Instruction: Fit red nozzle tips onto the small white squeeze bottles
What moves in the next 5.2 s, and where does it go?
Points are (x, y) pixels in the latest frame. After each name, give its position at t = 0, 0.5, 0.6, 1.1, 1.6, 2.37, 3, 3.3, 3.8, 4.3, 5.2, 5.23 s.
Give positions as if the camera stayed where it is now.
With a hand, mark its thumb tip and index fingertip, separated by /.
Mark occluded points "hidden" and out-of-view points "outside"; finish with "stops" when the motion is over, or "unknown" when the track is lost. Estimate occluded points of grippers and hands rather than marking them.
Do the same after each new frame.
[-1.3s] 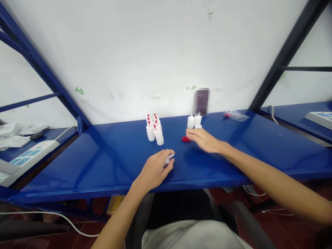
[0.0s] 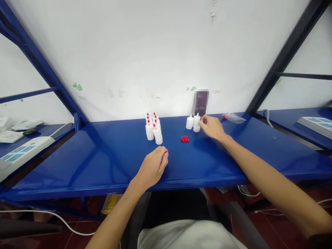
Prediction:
small white squeeze bottle: hidden (166, 158) (167, 160) (165, 155) (168, 154) (197, 124) (198, 126) (198, 126) hidden hidden hidden hidden
small white squeeze bottle: hidden hidden hidden hidden hidden (167, 159) (169, 156) (169, 157) (169, 160) (170, 159) (199, 119) (199, 119)
red nozzle tip: hidden hidden hidden hidden hidden (172, 154) (173, 151) (181, 146) (191, 140) hidden hidden hidden
left hand: (168, 153)/(167, 160) (170, 158)/(170, 161) (170, 159)/(168, 164) (167, 155)/(170, 151) (173, 157)/(173, 150) (177, 161)/(173, 159) (174, 160)/(172, 158) (173, 159)/(174, 160) (175, 162)/(174, 158) (177, 163)/(174, 160) (162, 131)/(155, 129) (161, 131)/(155, 129)
right hand: (202, 122)/(203, 124) (173, 157)/(175, 155) (170, 159)/(174, 162) (188, 134)/(196, 139) (184, 143)/(187, 144) (200, 118)/(201, 122) (176, 154)/(176, 151) (174, 151)/(182, 156) (194, 139)/(194, 141) (187, 140)/(191, 140) (199, 112)/(204, 119) (198, 113)/(203, 120)

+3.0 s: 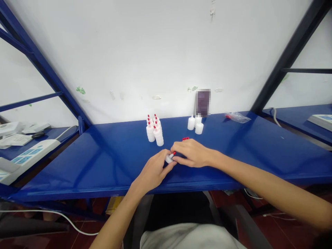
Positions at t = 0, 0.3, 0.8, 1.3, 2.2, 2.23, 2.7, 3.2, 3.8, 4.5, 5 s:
small white squeeze bottle: (169, 158) (169, 160) (169, 162) (170, 161) (200, 120) (200, 120) hidden hidden hidden hidden hidden
small white squeeze bottle: (159, 138) (159, 138) (159, 138) (159, 138) (159, 137) (159, 137) (167, 154) (165, 159) stops
red nozzle tip: (174, 153) (182, 148) (192, 142) hidden hidden hidden hidden hidden hidden hidden hidden
red nozzle tip: (155, 127) (155, 127) (155, 127) (155, 127) (155, 126) (155, 126) (167, 142) (171, 153) (183, 147) (194, 142) (193, 143)
left hand: (175, 162)/(173, 161) (173, 162)/(174, 163) (176, 164)/(175, 161) (178, 165)/(175, 162) (162, 133)/(155, 131) (161, 133)/(155, 131) (169, 151)/(169, 148) (170, 159)/(168, 161) (171, 159)/(170, 158) stops
right hand: (176, 156)/(176, 154) (174, 153)/(183, 159) (195, 141)/(195, 142) (188, 142)/(193, 141) (200, 113)/(205, 120) (199, 114)/(205, 121) (193, 121)/(197, 129) (170, 157)/(172, 156) (191, 138)/(195, 140) (196, 146)/(195, 145) (196, 144)/(194, 145)

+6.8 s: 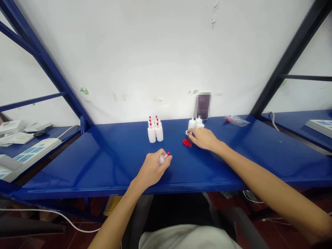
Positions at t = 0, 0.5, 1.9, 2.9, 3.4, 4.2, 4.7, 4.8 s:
small white squeeze bottle: (163, 159) (164, 161) (166, 162) (166, 161) (197, 126) (199, 128) (199, 128) hidden
red nozzle tip: hidden hidden hidden hidden (166, 157) (167, 154) (181, 148) (183, 147)
left hand: (171, 155)/(165, 163) (173, 158)/(165, 164) (173, 161)/(172, 163) (173, 161)/(171, 158) (172, 157)/(165, 164) (170, 161)/(168, 160) stops
right hand: (190, 134)/(189, 134) (182, 139)/(179, 139) (195, 127)/(195, 127) (171, 160)/(174, 161) (195, 126)/(197, 127) (168, 161)/(170, 159) (178, 145)/(186, 153) (186, 134)/(192, 142)

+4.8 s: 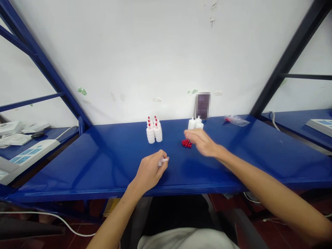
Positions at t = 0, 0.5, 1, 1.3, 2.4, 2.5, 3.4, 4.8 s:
small white squeeze bottle: (162, 162) (164, 163) (164, 164) (164, 164) (196, 128) stops
red nozzle tip: (182, 148) (192, 143) (193, 144) hidden hidden hidden hidden hidden
left hand: (167, 160)/(166, 163) (170, 162)/(167, 164) (171, 161)/(167, 164) (171, 162)/(167, 163) (171, 161)/(173, 153) (171, 160)/(172, 155) (169, 161)/(167, 162) (170, 162)/(170, 157)
right hand: (185, 135)/(192, 143) (193, 143)/(197, 144) (197, 144)/(195, 145) (185, 145)/(189, 144) (194, 125)/(194, 123) (194, 125)/(193, 122) (167, 160)/(171, 161) (174, 154)/(174, 152)

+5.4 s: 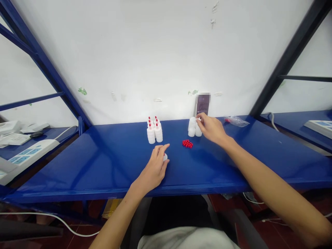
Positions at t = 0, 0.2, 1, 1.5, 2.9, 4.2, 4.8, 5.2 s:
small white squeeze bottle: (165, 158) (167, 160) (169, 160) (167, 163) (199, 128) stops
small white squeeze bottle: (151, 136) (151, 136) (151, 136) (151, 136) (153, 136) (162, 160) (164, 167) (166, 162)
red nozzle tip: hidden (170, 156) (186, 148) (194, 144) hidden hidden hidden hidden
red nozzle tip: (149, 125) (149, 125) (149, 125) (149, 125) (151, 128) (167, 149) (170, 163) (171, 158)
left hand: (168, 159)/(171, 147) (174, 163)/(174, 158) (171, 161)/(171, 163) (176, 164)/(171, 164) (154, 130)/(149, 127) (164, 157)/(168, 155) (169, 169)/(172, 165) (169, 162)/(173, 162)
right hand: (198, 120)/(196, 119) (197, 122)/(196, 121) (170, 155)/(177, 160) (196, 144)/(198, 145) (195, 120)/(197, 121) (193, 119)/(194, 121) (194, 121)/(194, 121) (194, 133)/(197, 137)

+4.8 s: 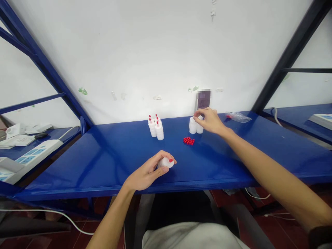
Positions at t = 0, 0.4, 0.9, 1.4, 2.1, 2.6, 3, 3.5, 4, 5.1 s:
small white squeeze bottle: (165, 164) (167, 159) (169, 158) (169, 158) (165, 155) (167, 156) (168, 156) (169, 157) (202, 130) (200, 127)
red nozzle tip: (171, 160) (172, 155) (174, 153) (174, 154) (171, 149) (181, 145) (188, 142) hidden hidden hidden
red nozzle tip: hidden hidden hidden hidden hidden hidden hidden hidden (170, 148) (187, 143)
left hand: (170, 166)/(173, 162) (170, 159)/(174, 159) (171, 158)/(175, 157) (171, 158)/(175, 157) (169, 155)/(172, 150) (170, 158)/(173, 154) (173, 158)/(173, 152) (174, 159)/(175, 149) (171, 156)/(172, 153) (174, 160)/(175, 155)
right hand: (194, 118)/(194, 118) (194, 130)/(198, 134) (196, 142)/(189, 140) (188, 143)/(182, 141) (185, 143)/(182, 139) (173, 147)/(182, 153) (189, 142)/(193, 144) (174, 153)/(180, 153) (202, 135)/(210, 137) (190, 145)/(193, 146)

